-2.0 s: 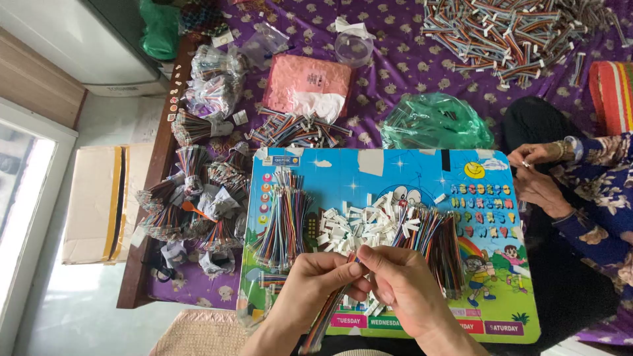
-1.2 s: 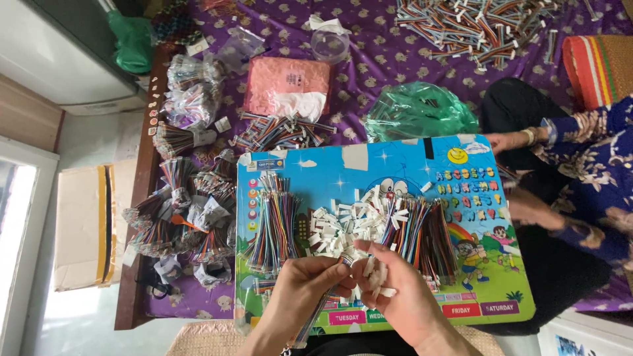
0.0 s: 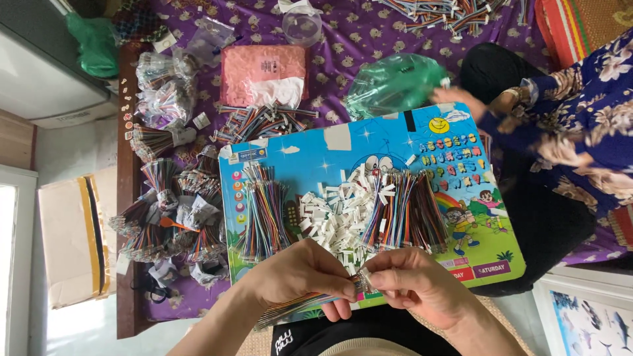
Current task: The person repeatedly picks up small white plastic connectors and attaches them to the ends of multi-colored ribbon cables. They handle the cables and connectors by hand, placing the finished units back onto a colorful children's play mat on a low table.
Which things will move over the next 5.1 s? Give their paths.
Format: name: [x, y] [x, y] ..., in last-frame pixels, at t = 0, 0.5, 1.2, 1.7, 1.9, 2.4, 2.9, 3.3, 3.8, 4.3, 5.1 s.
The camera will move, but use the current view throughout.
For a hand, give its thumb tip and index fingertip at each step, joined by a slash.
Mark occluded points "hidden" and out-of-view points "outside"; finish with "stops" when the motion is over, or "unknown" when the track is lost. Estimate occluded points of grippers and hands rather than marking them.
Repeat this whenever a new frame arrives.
multi-colored ribbon cable: [305, 305] [309, 303] [311, 297] [313, 294] [314, 290] [317, 299] [305, 294] [288, 284] [318, 275] stops
multi-colored ribbon cable: hidden hidden hidden hidden hidden hidden hidden hidden hidden [307, 212] [320, 205]
small white plastic connector: [364, 274] [364, 274] [359, 271] [362, 272] [360, 266] [359, 276] [354, 271] [343, 274] [335, 274] hidden hidden
left hand: [353, 294]/[354, 301] [355, 294]/[358, 300] [358, 285]/[351, 297] [353, 283]/[350, 298] [360, 273]/[358, 289] [355, 285]/[350, 300] [342, 274]/[332, 290] [320, 276]/[320, 285] [270, 243]/[269, 260] [319, 243]/[316, 250] [339, 241]/[345, 253]
right hand: [373, 280]/[366, 275] [371, 280]/[365, 278] [361, 278]/[361, 279] [365, 279]/[366, 279] [363, 270]/[359, 268] [357, 282]/[355, 283] [356, 275]/[354, 270] [347, 277]/[347, 275] [342, 265]/[334, 265] [319, 256]/[311, 260] [342, 256]/[351, 267]

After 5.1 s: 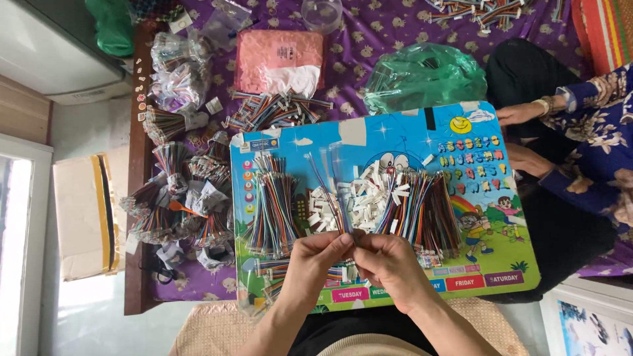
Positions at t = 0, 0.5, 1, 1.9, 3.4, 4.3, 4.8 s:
multi-colored ribbon cable: [332, 201] [326, 207] [328, 205] [341, 280] [332, 296] [327, 308] [325, 303]
left hand: [351, 239]/[355, 252] [351, 236]/[357, 234] [358, 239]/[317, 259] [357, 242]/[362, 246] [366, 266]/[365, 272] [364, 267]/[363, 277] [360, 260]/[367, 267]
right hand: [352, 254]/[360, 266] [354, 269]/[361, 278] [355, 267]/[356, 280] [377, 273]/[392, 309] [366, 236]/[375, 275] [359, 251]/[354, 264] [361, 244]/[365, 266]

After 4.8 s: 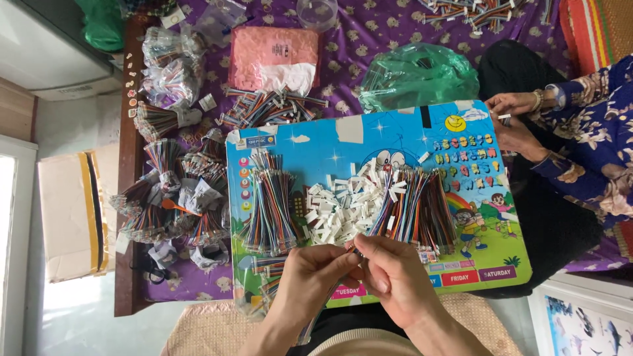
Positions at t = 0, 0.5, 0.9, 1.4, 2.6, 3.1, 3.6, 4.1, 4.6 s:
left hand: [358, 257]/[365, 264] [355, 259]/[362, 271] [356, 276]/[363, 285] [356, 283]/[361, 293] [364, 278]/[365, 292] [361, 274]/[365, 290] [365, 290]/[366, 299] [366, 280]/[367, 294] [367, 239]/[364, 257]
right hand: [359, 241]/[363, 263] [354, 246]/[341, 252] [365, 264]/[353, 245] [365, 258]/[348, 247] [371, 259]/[368, 253] [368, 281]/[361, 273] [381, 278]/[371, 272] [441, 185]/[429, 180] [394, 163]/[383, 161]

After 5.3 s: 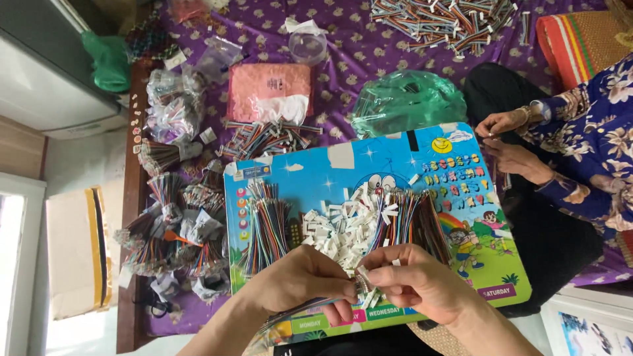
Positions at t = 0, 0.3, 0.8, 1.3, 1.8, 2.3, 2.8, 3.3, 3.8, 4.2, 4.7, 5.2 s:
small white plastic connector: [364, 272] [365, 274] [363, 277] [363, 277] [361, 280] [360, 282] [361, 285] [358, 283] [356, 288] [358, 288] [356, 289] [352, 291]
left hand: [353, 292]/[356, 302] [354, 293]/[356, 304] [354, 293]/[355, 305] [352, 293]/[354, 305] [353, 294]/[350, 307] [350, 297]/[348, 309] [352, 298]/[348, 311] [350, 293]/[348, 304] [351, 298]/[346, 309] [352, 298]/[347, 312] [354, 296]/[351, 309] [347, 294]/[340, 314]
right hand: [371, 276]/[362, 270] [374, 279]/[364, 273] [371, 282]/[363, 277] [371, 283]/[362, 277] [369, 284]/[358, 278] [368, 285]/[358, 279] [368, 286]/[357, 280] [363, 285]/[356, 281] [361, 289]/[356, 286] [361, 290]/[359, 287] [356, 293]/[356, 292] [353, 297]/[352, 298]

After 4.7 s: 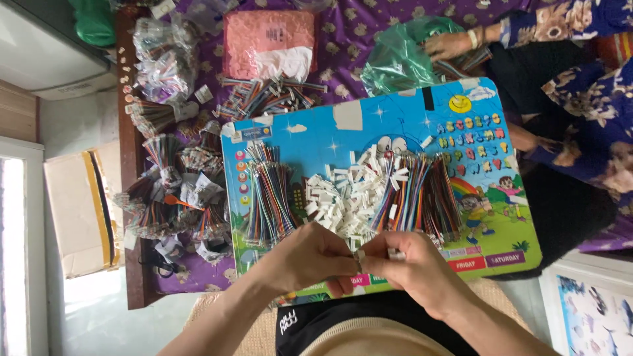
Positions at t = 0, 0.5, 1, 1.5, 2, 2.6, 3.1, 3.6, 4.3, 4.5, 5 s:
multi-colored ribbon cable: [305, 282] [302, 282] [301, 281] [297, 273] [293, 262] [293, 262] [293, 262] hidden hidden hidden hidden
multi-colored ribbon cable: hidden hidden hidden hidden hidden [274, 199] [298, 195] [323, 287] [333, 285] stops
small white plastic connector: [359, 257] [355, 259] [354, 258] [347, 250] [341, 261] hidden hidden hidden hidden hidden hidden
left hand: [358, 266]/[353, 278] [350, 263]/[342, 284] [349, 266]/[338, 287] [336, 256]/[328, 270] [298, 231]/[287, 233] [289, 224]/[289, 234] [336, 230]/[326, 254] [340, 243]/[346, 245] [356, 263]/[357, 274] [358, 265]/[356, 276] [363, 262]/[353, 279]
right hand: [360, 262]/[359, 260] [356, 266]/[355, 267] [353, 265]/[352, 261] [348, 258]/[345, 250] [359, 236]/[350, 238] [314, 237]/[307, 235] [336, 251]/[338, 259] [364, 245]/[374, 272] [352, 230]/[363, 258] [357, 230]/[370, 257] [358, 229]/[373, 255]

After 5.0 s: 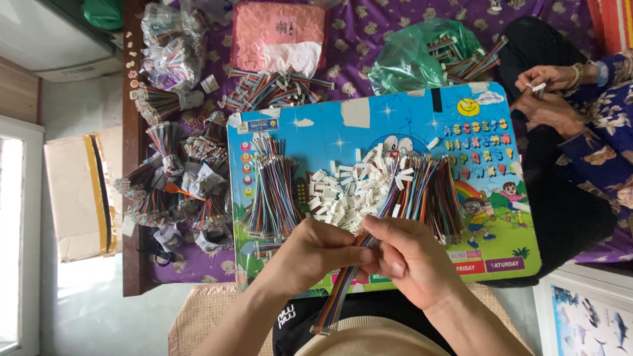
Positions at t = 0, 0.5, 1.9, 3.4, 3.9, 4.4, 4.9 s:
multi-colored ribbon cable: [343, 280] [333, 272] [334, 273] [315, 294] [312, 287] stops
left hand: [371, 255]/[361, 272] [370, 237]/[371, 251] [368, 240]/[370, 253] [362, 294]/[366, 299] [357, 285]/[359, 291] [361, 283]/[361, 290] [362, 285]/[355, 292]
right hand: [367, 223]/[381, 250] [374, 217]/[366, 236] [387, 225]/[374, 239] [366, 269]/[357, 249] [377, 271]/[367, 265] [379, 270]/[370, 266] [373, 271]/[370, 268]

